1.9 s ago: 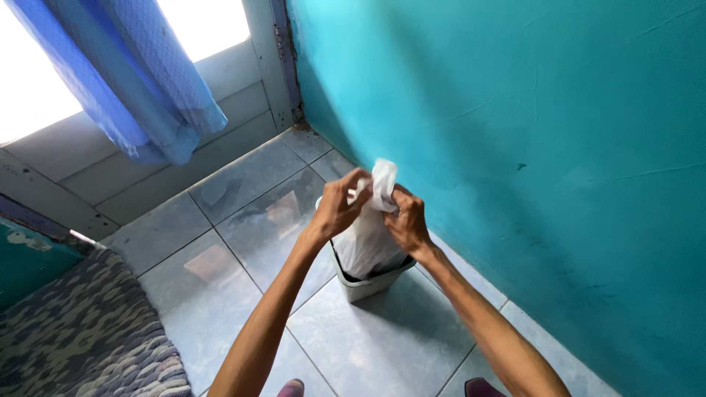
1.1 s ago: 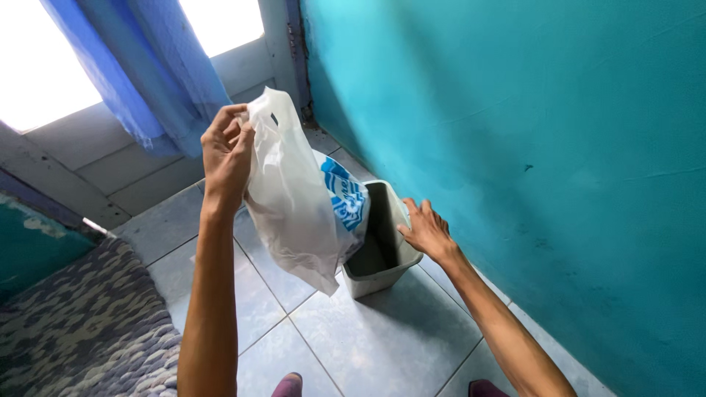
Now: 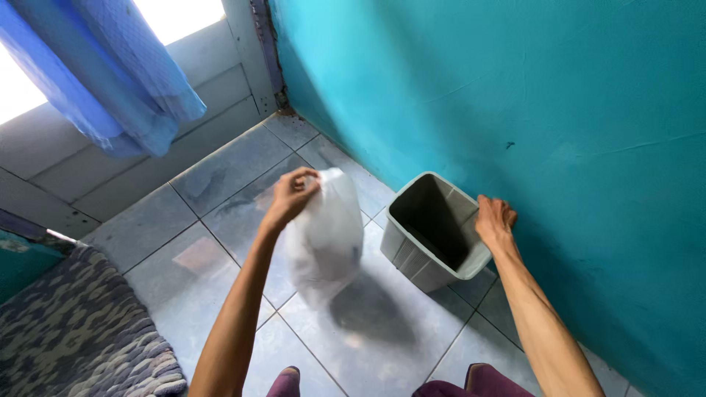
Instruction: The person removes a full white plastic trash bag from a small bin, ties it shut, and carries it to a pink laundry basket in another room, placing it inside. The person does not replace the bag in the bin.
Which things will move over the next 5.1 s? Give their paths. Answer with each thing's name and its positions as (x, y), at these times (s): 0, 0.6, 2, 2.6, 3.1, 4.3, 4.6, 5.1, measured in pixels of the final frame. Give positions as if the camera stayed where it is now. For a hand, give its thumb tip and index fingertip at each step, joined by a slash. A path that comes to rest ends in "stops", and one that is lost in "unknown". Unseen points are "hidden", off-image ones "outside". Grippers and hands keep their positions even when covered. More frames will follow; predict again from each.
white plastic trash bag with blue logo: (325, 237) (357, 255) (340, 247) (346, 280) (353, 290) (351, 274) (350, 263) (348, 263)
small gray plastic bin: (434, 232) (436, 214) stops
left hand: (318, 182)/(318, 175) (358, 208)/(356, 186) (328, 241)/(326, 227) (332, 260)/(327, 241) (346, 264)/(344, 251) (334, 278)/(324, 257) (348, 254)/(329, 223) (300, 215)/(310, 221)
right hand: (483, 213)/(483, 205) (361, 214)/(362, 193) (351, 253)/(357, 235) (349, 286)/(353, 265) (363, 277)/(371, 269) (356, 290)/(356, 274) (355, 255)/(365, 243) (363, 263)/(367, 231)

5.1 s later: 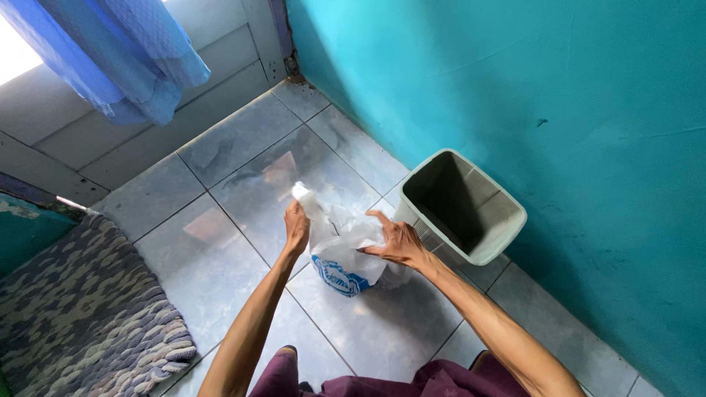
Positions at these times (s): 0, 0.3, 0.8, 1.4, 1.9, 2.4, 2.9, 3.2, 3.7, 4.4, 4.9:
white plastic trash bag with blue logo: (350, 250) (345, 243) (347, 232) (351, 224) (352, 226) (358, 238) (360, 251) (361, 256) (363, 260) (352, 252) (363, 264)
left hand: (301, 198)/(312, 206) (289, 195)/(313, 204) (283, 186)/(296, 188) (284, 167)/(314, 176) (340, 190)/(343, 172) (350, 196)/(351, 194) (341, 209)/(344, 206) (342, 216)/(345, 213) (345, 230)/(339, 229) (373, 248)/(353, 212) (356, 229)/(347, 216)
right hand: (365, 252)/(371, 219) (376, 219)/(378, 201) (417, 201)/(409, 190) (416, 182)/(415, 183) (416, 185)/(414, 173) (392, 192)/(409, 164) (388, 219)/(386, 201) (393, 230)/(392, 227) (396, 223)/(402, 227) (377, 237)/(377, 235) (388, 232)/(397, 225)

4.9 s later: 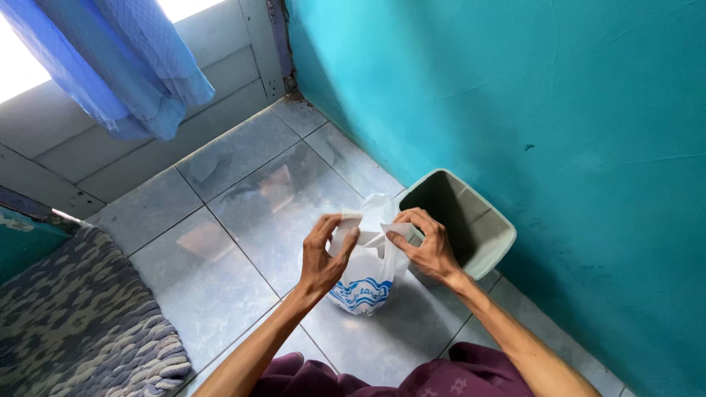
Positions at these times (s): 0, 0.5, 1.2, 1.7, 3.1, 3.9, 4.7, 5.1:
white plastic trash bag with blue logo: (364, 265) (365, 274) (360, 272) (349, 262) (351, 273) (360, 279) stops
left hand: (358, 231)/(350, 218) (365, 243)/(365, 232) (340, 222)/(346, 222) (314, 211)/(320, 216) (335, 236)/(328, 229) (350, 244)/(348, 245) (357, 238)/(367, 253) (364, 245)/(366, 256)
right hand: (388, 234)/(398, 228) (374, 240)/(373, 230) (408, 211)/(405, 206) (390, 230)/(385, 228) (367, 288)/(358, 272) (376, 259)/(378, 245) (375, 257)/(375, 254) (375, 243)/(375, 244)

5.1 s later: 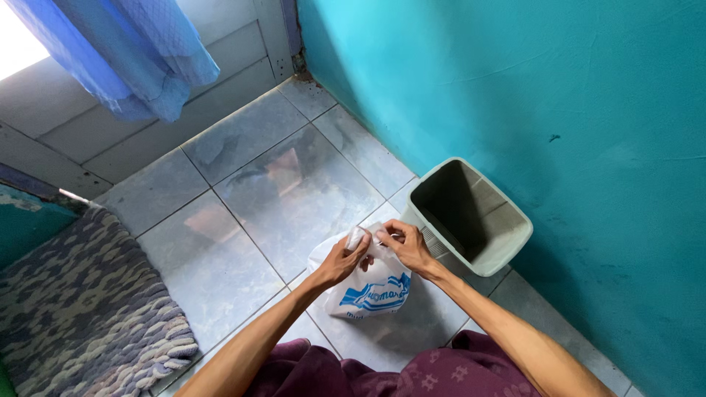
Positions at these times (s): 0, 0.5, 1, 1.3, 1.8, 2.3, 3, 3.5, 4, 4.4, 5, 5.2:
left hand: (366, 236)/(369, 247) (354, 225)/(360, 240) (370, 256)/(362, 242) (361, 253)/(359, 236) (364, 258)/(365, 240) (362, 255)/(363, 237) (349, 239)/(345, 235) (334, 241)/(331, 235) (353, 241)/(342, 231) (329, 236)/(322, 229) (339, 254)/(331, 244) (336, 250)/(333, 246)
right hand: (378, 234)/(378, 235) (381, 244)/(377, 241) (381, 254)/(369, 233) (370, 256)/(366, 243) (375, 254)/(371, 247) (373, 245)/(367, 240) (375, 233)/(380, 236) (389, 232)/(388, 232) (370, 247)/(373, 249) (384, 254)/(393, 254) (375, 263)/(381, 260) (379, 263)/(376, 259)

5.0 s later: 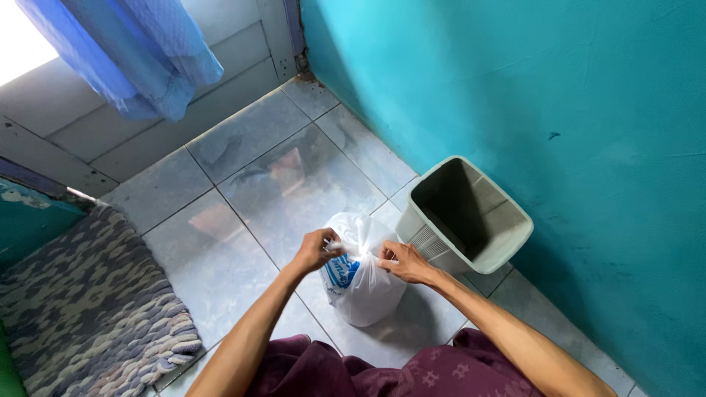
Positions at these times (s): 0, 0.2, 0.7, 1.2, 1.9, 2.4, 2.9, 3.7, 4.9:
left hand: (344, 252)/(336, 242) (341, 248)/(338, 244) (350, 268)/(348, 257) (341, 267)/(343, 253) (352, 237)/(344, 223) (351, 245)/(343, 242) (358, 251)/(346, 244) (342, 235)/(335, 238) (357, 258)/(364, 242)
right hand: (380, 262)/(386, 259) (384, 262)/(381, 258) (373, 267)/(372, 260) (373, 266)/(377, 265) (368, 255)/(370, 239) (383, 246)/(381, 241) (375, 274)/(369, 247) (375, 256)/(376, 243) (365, 252)/(371, 261)

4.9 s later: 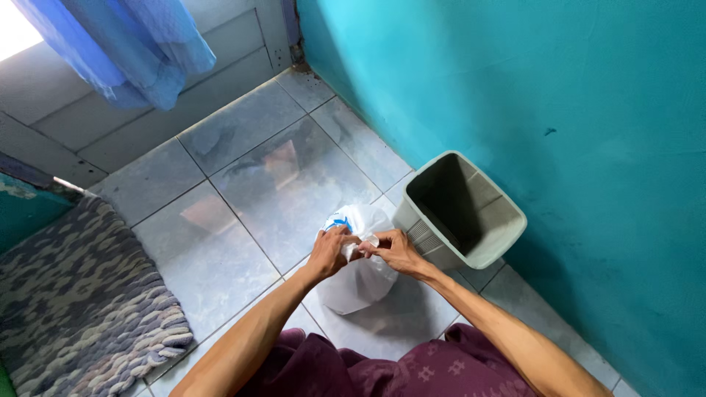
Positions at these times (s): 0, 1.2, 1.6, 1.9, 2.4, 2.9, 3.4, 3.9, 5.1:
white plastic trash bag with blue logo: (356, 265) (364, 266) (364, 262) (360, 256) (365, 238) (370, 271) (365, 260) (359, 265) (358, 273)
left hand: (354, 254)/(361, 238) (356, 236)/(359, 236) (357, 237)/(351, 234) (345, 218)/(339, 226) (360, 224)/(362, 214) (349, 218)/(355, 231) (368, 231)/(366, 216) (368, 230)/(372, 240) (362, 232)/(368, 228)
right hand: (362, 247)/(369, 256) (363, 249)/(363, 242) (372, 266)/(375, 234) (391, 246)/(393, 242) (385, 219)/(390, 218) (378, 226)/(382, 219) (381, 216)/(382, 215) (379, 224)/(376, 210) (380, 232)/(381, 232)

